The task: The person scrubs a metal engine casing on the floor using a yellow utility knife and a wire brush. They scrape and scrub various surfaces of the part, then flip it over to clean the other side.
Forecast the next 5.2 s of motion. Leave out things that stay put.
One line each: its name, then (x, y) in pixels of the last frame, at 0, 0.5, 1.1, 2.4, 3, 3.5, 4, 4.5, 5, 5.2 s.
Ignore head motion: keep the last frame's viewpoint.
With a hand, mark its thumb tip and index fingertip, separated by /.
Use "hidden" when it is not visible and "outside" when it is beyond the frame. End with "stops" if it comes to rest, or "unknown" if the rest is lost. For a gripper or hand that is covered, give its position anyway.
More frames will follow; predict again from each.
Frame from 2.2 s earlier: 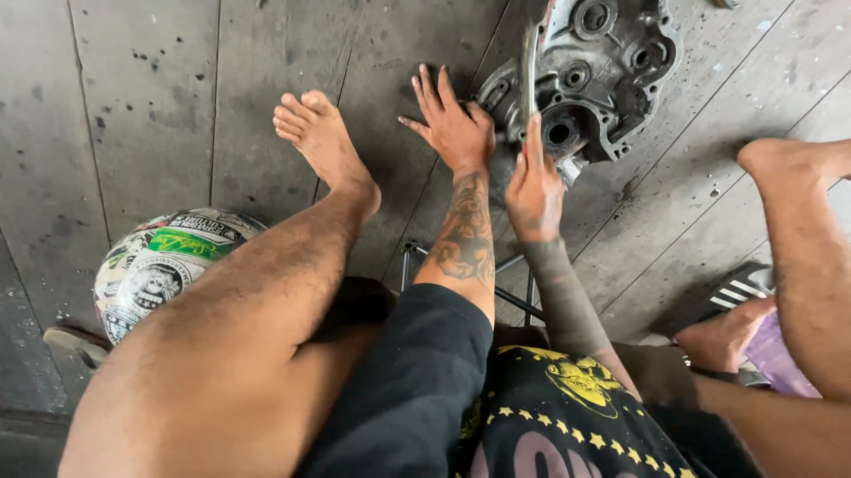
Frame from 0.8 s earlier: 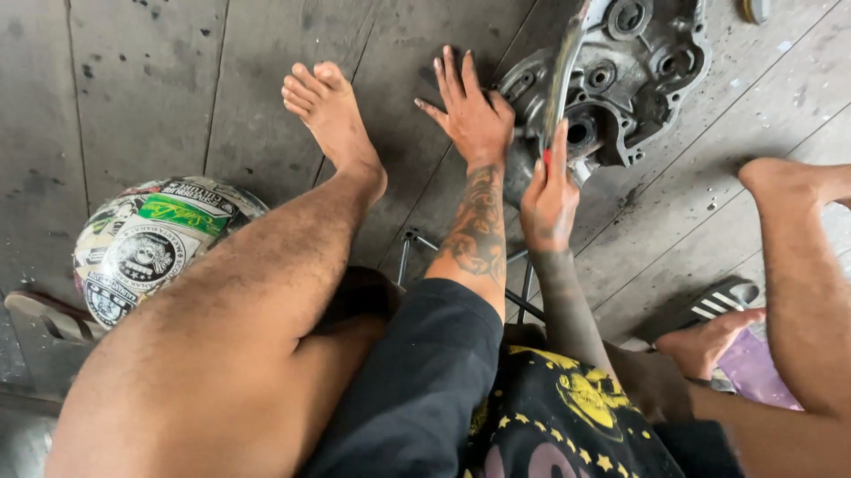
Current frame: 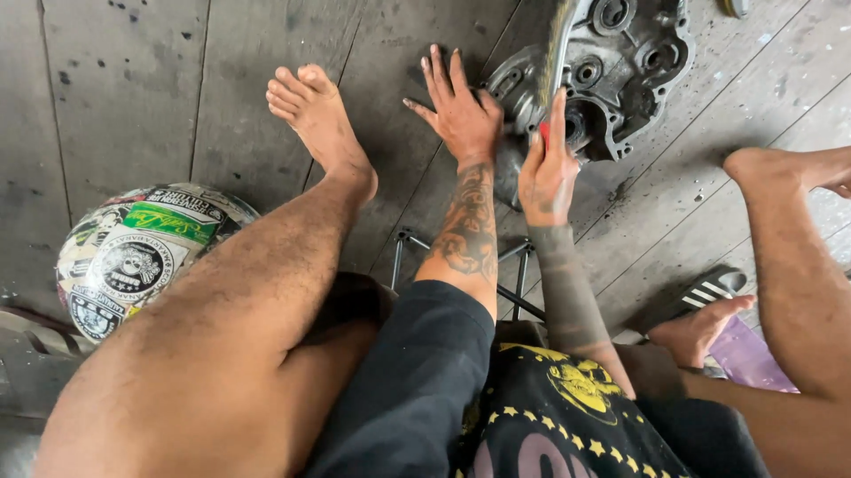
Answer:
wire brush with red handle: (552, 82) (544, 119) (545, 106) (563, 55) (540, 128) (535, 142) (553, 93) (543, 66) (555, 84) (542, 121)
right hand: (538, 133)/(562, 98) (534, 173)/(553, 139) (542, 154)/(560, 119) (564, 105)/(581, 67) (547, 166)/(555, 133) (538, 176)/(548, 144) (551, 138)/(568, 104) (540, 115)/(556, 77) (545, 130)/(570, 94) (536, 167)/(555, 135)

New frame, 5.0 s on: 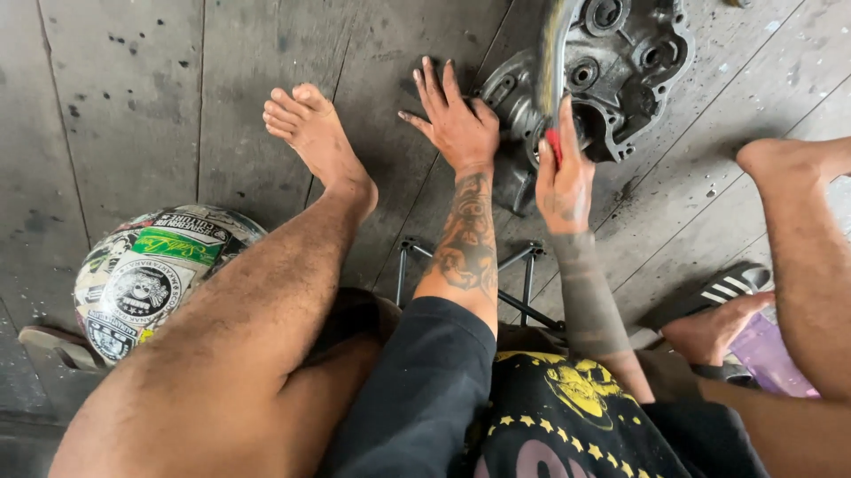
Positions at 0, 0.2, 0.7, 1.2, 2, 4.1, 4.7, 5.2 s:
wire brush with red handle: (553, 90) (542, 127) (557, 86) (548, 94) (543, 89) (658, 128) stops
yellow utility knife: (735, 3) (735, 3) (735, 3) hidden hidden hidden (534, 147) (535, 142)
right hand: (543, 140)/(567, 103) (537, 176)/(554, 143) (540, 134)/(569, 98) (531, 143)/(559, 107) (527, 140)/(553, 102) unknown

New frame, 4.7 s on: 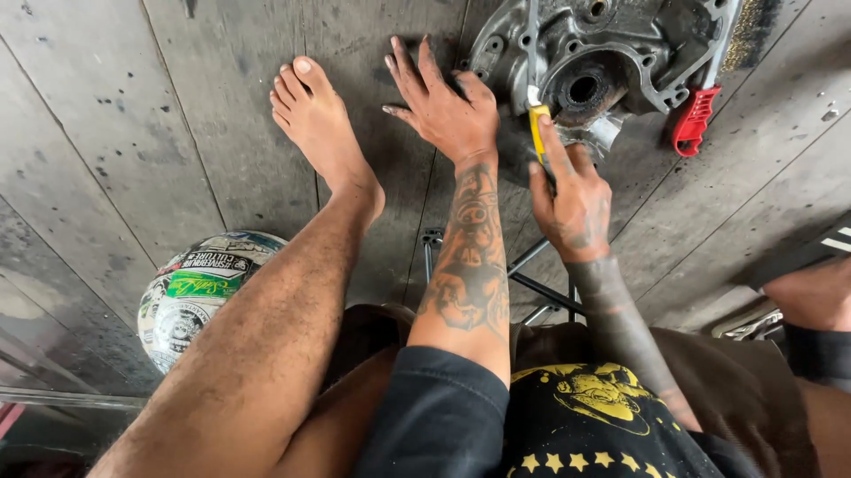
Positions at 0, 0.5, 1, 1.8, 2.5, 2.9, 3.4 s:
right hand: (536, 167)/(547, 119) (531, 154)/(546, 111) (535, 161)/(546, 121) (518, 157)/(536, 112) (518, 160)/(540, 97) (516, 145)/(537, 88) (520, 135)/(541, 82)

